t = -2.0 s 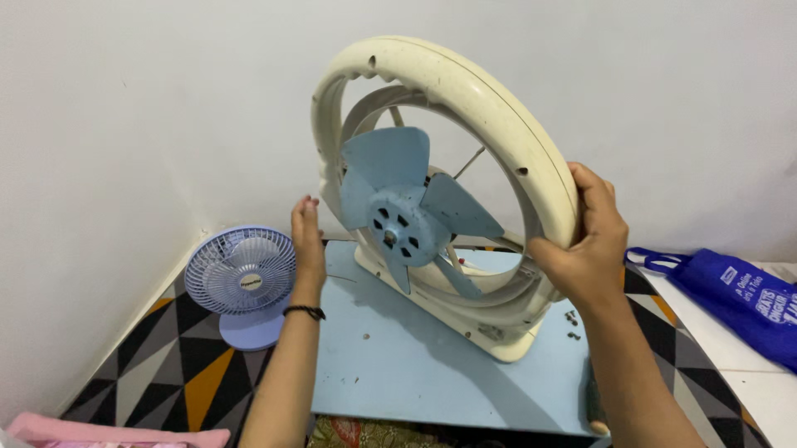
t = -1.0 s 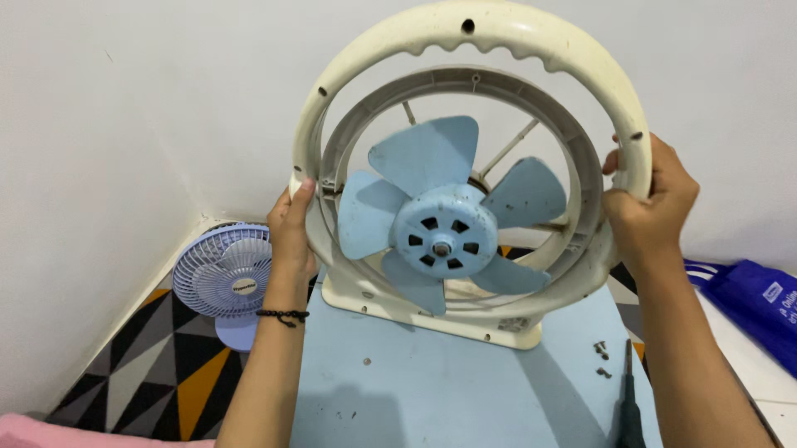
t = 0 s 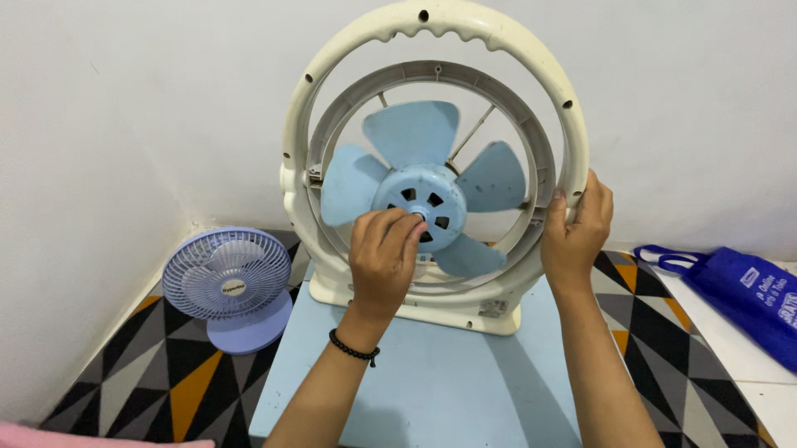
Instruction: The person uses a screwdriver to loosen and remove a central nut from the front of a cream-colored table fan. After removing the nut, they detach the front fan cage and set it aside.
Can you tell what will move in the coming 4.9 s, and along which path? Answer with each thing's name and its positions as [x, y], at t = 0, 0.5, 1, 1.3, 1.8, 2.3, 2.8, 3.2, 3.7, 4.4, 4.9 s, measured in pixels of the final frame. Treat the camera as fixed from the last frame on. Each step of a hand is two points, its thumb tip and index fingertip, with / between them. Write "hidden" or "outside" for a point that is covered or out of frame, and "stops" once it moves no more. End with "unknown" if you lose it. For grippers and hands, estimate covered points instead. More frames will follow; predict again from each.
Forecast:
cream table fan with blue blades: [423, 197] [424, 195] [424, 195] [424, 195] [424, 195] [424, 195] [424, 195] [417, 195] [425, 195] [451, 184] [451, 184]
left hand: [424, 227]/[418, 217] [421, 231]/[426, 219] [412, 239]/[408, 223] [411, 237]/[406, 219] [360, 249]/[356, 236] [365, 292]/[358, 276] [297, 245]/[276, 235] [323, 222]/[303, 214] [321, 241]/[292, 226] [174, 438]/[171, 425] outside
right hand: [559, 194]/[583, 166] [559, 214]/[598, 181] [483, 230]/[502, 196] [454, 249]/[468, 217] [486, 268]/[501, 241] [469, 321]/[485, 293] [503, 311]/[538, 291] [493, 284]/[539, 271] [493, 284]/[540, 271] [409, 343]/[430, 316] [351, 364]/[353, 350]

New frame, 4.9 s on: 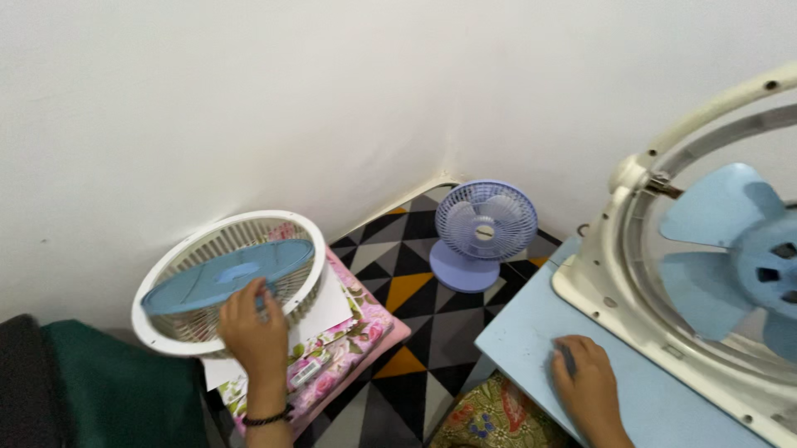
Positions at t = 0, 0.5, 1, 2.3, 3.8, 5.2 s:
flat blue fan grille: [230, 275] [241, 276] [259, 263] [176, 298] [271, 305] [271, 305]
cream domed fan cage: [232, 289] [232, 289] [232, 289] [294, 252] [414, 233] [447, 248]
round blue cap: [279, 273] [279, 273] [279, 273] [279, 273] [279, 273] [310, 273]
left hand: [266, 294]/[260, 283] [261, 300]/[266, 289] [259, 301]/[264, 290] [187, 377]/[185, 395] [381, 311]/[382, 296] [293, 263]/[284, 260]
right hand: [557, 356]/[559, 346] [563, 357]/[563, 347] [559, 355]/[560, 349] [351, 292]/[348, 301] [480, 281]/[474, 283] [511, 300]/[513, 288]

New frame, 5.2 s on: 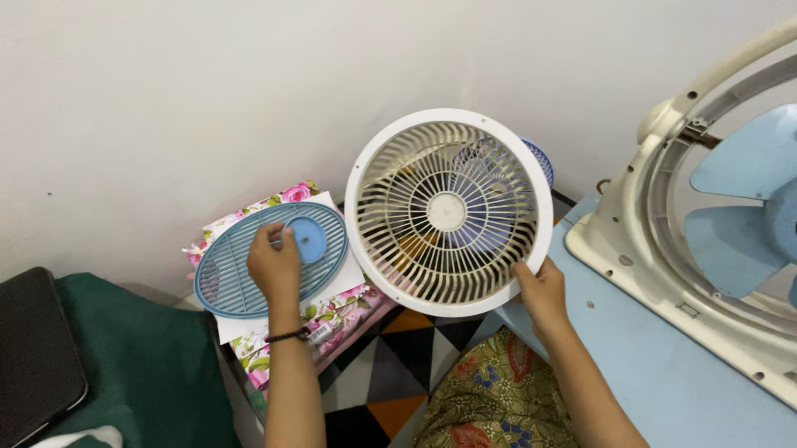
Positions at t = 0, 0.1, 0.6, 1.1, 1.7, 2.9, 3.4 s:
cream domed fan cage: [447, 212] [450, 210] [465, 197] [545, 210] [661, 251] [525, 297] [599, 325]
round blue cap: [305, 240] [294, 244] [251, 263] stops
left hand: [289, 230]/[280, 228] [279, 235]/[268, 231] [325, 224]/[309, 211] [415, 215]/[407, 186] [462, 218]/[491, 209] [413, 237]/[422, 215] [487, 230]/[496, 211]
right hand: [517, 267]/[520, 255] [519, 265]/[521, 255] [527, 266]/[523, 259] [621, 304]/[621, 287] [768, 389]/[781, 370] [704, 330]/[771, 303] outside

